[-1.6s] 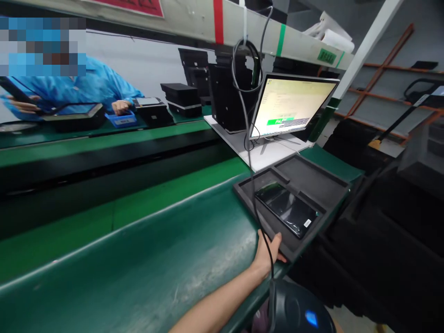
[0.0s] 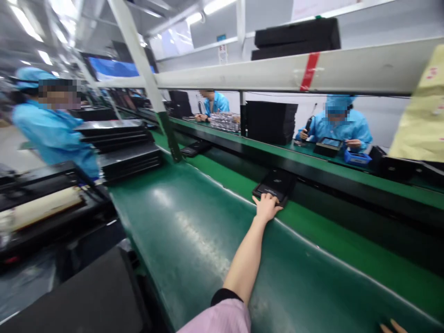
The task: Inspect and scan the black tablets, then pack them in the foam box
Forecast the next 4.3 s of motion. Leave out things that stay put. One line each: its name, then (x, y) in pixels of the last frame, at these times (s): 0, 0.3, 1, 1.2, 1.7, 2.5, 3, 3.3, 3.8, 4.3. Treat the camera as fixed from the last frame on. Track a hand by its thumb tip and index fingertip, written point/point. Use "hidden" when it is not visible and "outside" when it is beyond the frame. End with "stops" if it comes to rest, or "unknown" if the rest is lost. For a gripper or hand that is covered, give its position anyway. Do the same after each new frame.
black tablet: (275, 185) (290, 205) outside outside outside outside outside outside outside outside
shallow black tray: (274, 189) (291, 210) outside outside outside outside stops
left hand: (280, 205)/(275, 201) (319, 238)/(307, 232) outside outside outside outside/(349, 322) (361, 323)/(357, 312) (367, 329)/(360, 311) (369, 330)/(365, 315) (366, 325)/(359, 310)

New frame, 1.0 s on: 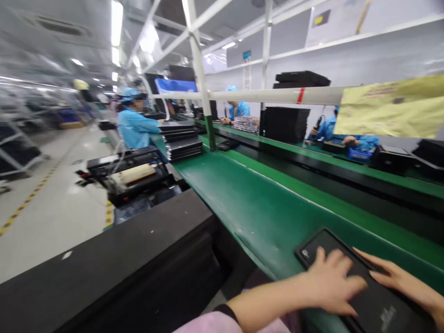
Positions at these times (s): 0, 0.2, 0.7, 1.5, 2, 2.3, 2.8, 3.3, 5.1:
black tablet: (357, 287) (360, 290) (339, 269) (356, 257) (352, 261) (352, 259) (353, 259) (348, 258) (401, 322)
shallow black tray: (355, 290) (360, 295) (337, 272) (358, 266) stops
left hand: (364, 324)/(367, 290) (350, 294)/(332, 245) (345, 301)/(330, 247) (311, 234)/(316, 228) (324, 230)/(324, 227) (327, 233)/(326, 227) (328, 233)/(328, 229) (327, 231)/(325, 227) unknown
right hand: (366, 274)/(350, 256) (360, 254)/(349, 250) unknown

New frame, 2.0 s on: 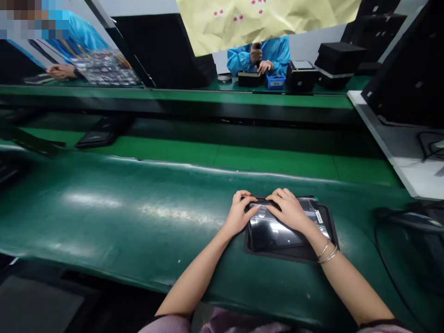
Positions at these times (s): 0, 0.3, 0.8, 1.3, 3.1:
black tablet: (286, 226) (286, 224) (286, 223) (283, 224) (328, 285)
right hand: (267, 205)/(265, 200) (267, 205)/(265, 200) (269, 201)/(265, 198) (324, 217)/(319, 218) (350, 245)/(348, 238)

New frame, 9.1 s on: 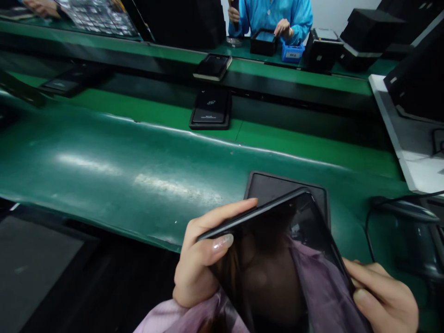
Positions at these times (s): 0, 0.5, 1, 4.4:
corded barcode scanner: (409, 227) (409, 227) (413, 226) (389, 215)
black tablet: (284, 273) (297, 263) (285, 205) outside
black tablet: (211, 105) (211, 105) (211, 105) (282, 115)
shallow black tray: (211, 109) (211, 109) (211, 109) (283, 118)
right hand: (349, 289)/(337, 259) (343, 252)/(332, 233) (397, 213)/(400, 207) unknown

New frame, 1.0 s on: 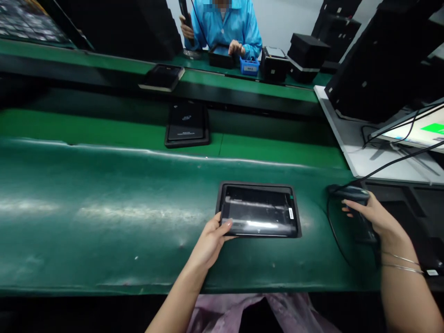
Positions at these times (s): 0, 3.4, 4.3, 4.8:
corded barcode scanner: (357, 208) (341, 203) stops
black tablet: (259, 212) outside hidden hidden
black tablet: (187, 121) (251, 124) (253, 128) (230, 213)
shallow black tray: (187, 125) (247, 129) (250, 134) (236, 214)
black foam box: hidden hidden outside (381, 210)
left hand: (237, 219)/(236, 212) (248, 148)/(225, 132) (234, 140)/(235, 144) (247, 252)/(243, 250)

